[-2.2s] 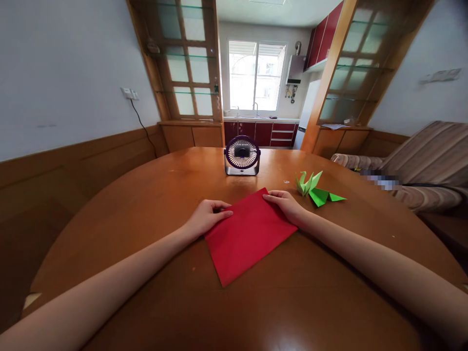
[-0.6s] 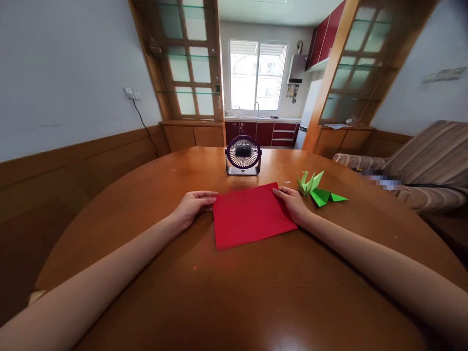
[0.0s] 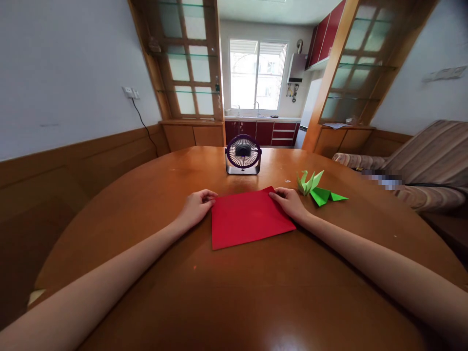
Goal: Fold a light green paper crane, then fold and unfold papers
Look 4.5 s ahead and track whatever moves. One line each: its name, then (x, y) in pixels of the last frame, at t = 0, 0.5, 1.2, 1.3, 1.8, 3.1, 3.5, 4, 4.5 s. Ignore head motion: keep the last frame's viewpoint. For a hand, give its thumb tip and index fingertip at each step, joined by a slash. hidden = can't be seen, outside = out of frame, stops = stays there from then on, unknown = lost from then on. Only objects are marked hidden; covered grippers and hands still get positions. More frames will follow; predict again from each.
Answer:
left hand: (217, 201)/(219, 198) (225, 203)/(236, 199) (255, 232)/(252, 206) (256, 234)/(252, 205) (256, 242)/(250, 205) (218, 245)/(216, 204) (245, 243)/(250, 221) (250, 229)/(249, 230) (244, 234)/(246, 237)
right hand: (269, 194)/(268, 198) (270, 200)/(267, 199) (271, 200)/(265, 190) (269, 202)/(261, 192) (257, 232)/(251, 209) (278, 236)/(266, 207) (277, 236)/(266, 206) (272, 235)/(260, 214) (277, 232)/(267, 231)

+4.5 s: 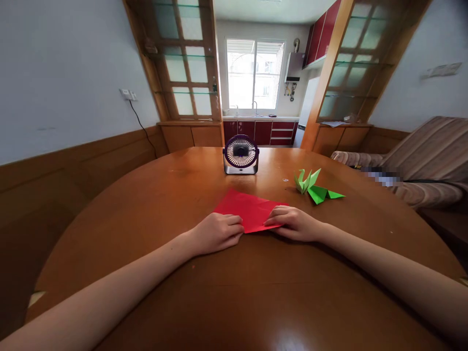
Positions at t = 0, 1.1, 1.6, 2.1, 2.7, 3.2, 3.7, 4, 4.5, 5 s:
left hand: (241, 234)/(243, 236) (248, 228)/(241, 230) (249, 226)/(256, 225) (252, 226)/(254, 227) (255, 224)/(256, 220) (250, 230)/(259, 218) (245, 236)/(260, 218) (245, 235)/(260, 217) (248, 234)/(257, 218) (258, 228)/(253, 223)
right hand: (274, 230)/(264, 230) (270, 213)/(261, 210) (270, 214)/(260, 212) (271, 213)/(260, 212) (271, 214)/(262, 212) (270, 230)/(253, 230) (276, 230)/(260, 230) (286, 226)/(271, 229) (294, 220)/(283, 226) (286, 218)/(280, 219)

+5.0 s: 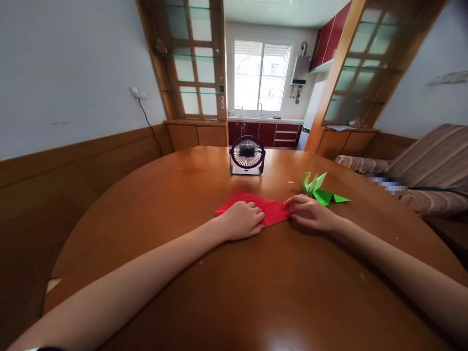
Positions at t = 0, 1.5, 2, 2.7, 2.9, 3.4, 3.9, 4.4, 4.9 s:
red paper sheet: (262, 207) (259, 205) (261, 229) (262, 229) (261, 231) (257, 235) (256, 237) (254, 239) (260, 236)
left hand: (264, 228)/(259, 222) (253, 222)/(255, 222) (238, 219)/(245, 229) (250, 231)/(254, 220) (249, 228)/(252, 219) (247, 224)/(255, 217) stops
right hand: (292, 219)/(286, 220) (276, 226)/(272, 227) (285, 200)/(282, 200) (272, 205)/(276, 203) (273, 209)/(274, 208) (277, 225)/(273, 226) (276, 230)/(271, 229) (273, 232)/(262, 228) (289, 235)/(280, 231)

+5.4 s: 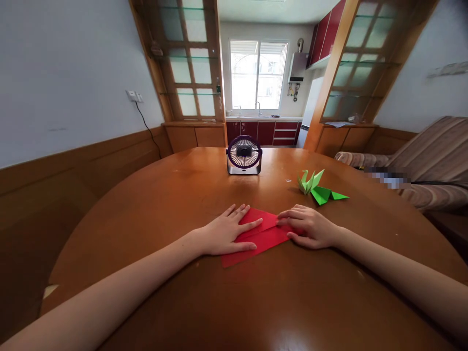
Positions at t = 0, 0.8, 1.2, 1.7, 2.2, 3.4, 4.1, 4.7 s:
red paper sheet: (259, 235) (262, 227) (259, 227) (254, 229) (259, 229) (253, 229) (256, 228) (265, 227)
left hand: (254, 249)/(262, 222) (251, 245)/(264, 228) (242, 239)/(252, 235) (239, 229)/(229, 231) (245, 233)/(260, 226) (238, 230)/(220, 243) (224, 233)/(216, 243) (253, 239)/(261, 231)
right hand: (289, 234)/(278, 227) (284, 240)/(274, 227) (284, 234)/(275, 227) (278, 216)/(280, 222) (273, 215)/(276, 217) (283, 234)/(269, 232) (303, 225)/(295, 230) (284, 218)/(284, 218)

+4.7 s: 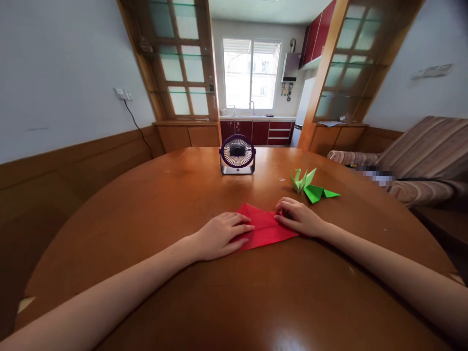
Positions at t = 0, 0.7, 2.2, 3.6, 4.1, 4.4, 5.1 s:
red paper sheet: (258, 227) (254, 228) (244, 192) (235, 217) (250, 214) (244, 210) (244, 212)
left hand: (246, 240)/(254, 231) (247, 250)/(248, 221) (232, 202)/(238, 199) (222, 200)/(216, 189) (227, 212)/(228, 195) (220, 215)/(224, 213) (231, 218)/(235, 223)
right hand: (277, 218)/(277, 217) (266, 219)/(274, 221) (266, 205)/(262, 201) (251, 205)/(254, 195) (259, 197)/(253, 188) (258, 214)/(246, 191) (264, 216)/(262, 218)

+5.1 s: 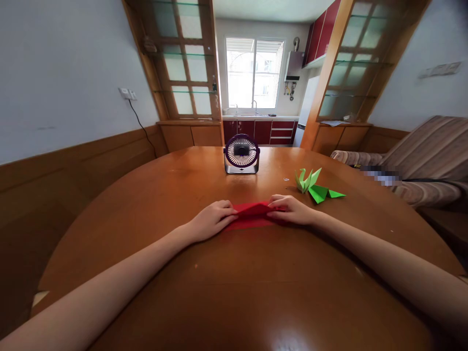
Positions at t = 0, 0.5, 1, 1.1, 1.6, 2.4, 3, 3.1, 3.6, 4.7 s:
left hand: (237, 217)/(240, 222) (234, 213)/(235, 200) (254, 234)/(256, 213) (254, 237)/(256, 213) (240, 224)/(245, 219) (249, 228)/(250, 216) (243, 223)/(245, 210) (241, 222)/(244, 212) (252, 241)/(254, 235) (252, 232)/(244, 232)
right hand: (269, 215)/(268, 218) (270, 209)/(264, 199) (269, 218)/(253, 211) (270, 220)/(253, 211) (283, 214)/(278, 218) (269, 221)/(267, 227) (268, 222)/(255, 222) (266, 226)/(255, 224) (263, 227)/(258, 226) (259, 225)/(263, 227)

